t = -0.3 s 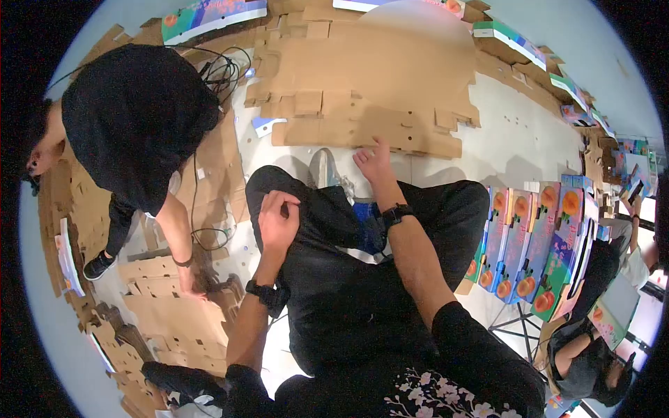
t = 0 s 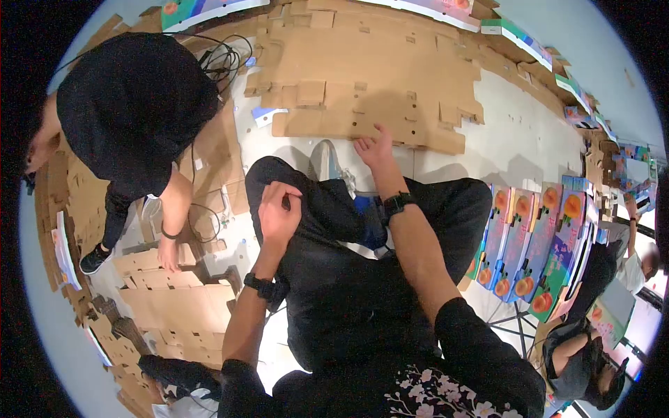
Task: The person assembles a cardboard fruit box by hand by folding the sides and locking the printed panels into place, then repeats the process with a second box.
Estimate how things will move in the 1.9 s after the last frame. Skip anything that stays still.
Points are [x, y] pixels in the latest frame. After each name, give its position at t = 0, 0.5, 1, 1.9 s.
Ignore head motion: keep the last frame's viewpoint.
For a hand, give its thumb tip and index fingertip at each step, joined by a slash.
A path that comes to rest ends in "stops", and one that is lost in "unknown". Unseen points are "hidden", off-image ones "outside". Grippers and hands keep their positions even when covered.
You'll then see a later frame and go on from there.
flat brown cardboard box blank: [368, 79] [368, 79] [374, 70] [394, 228]
left hand: [292, 194]/[295, 195] [293, 194]/[296, 194] [294, 193]/[296, 193] [324, 255]/[310, 244]
right hand: [378, 122]/[369, 132] [375, 118]/[366, 126] [373, 97]/[371, 101] [489, 228]/[480, 218]

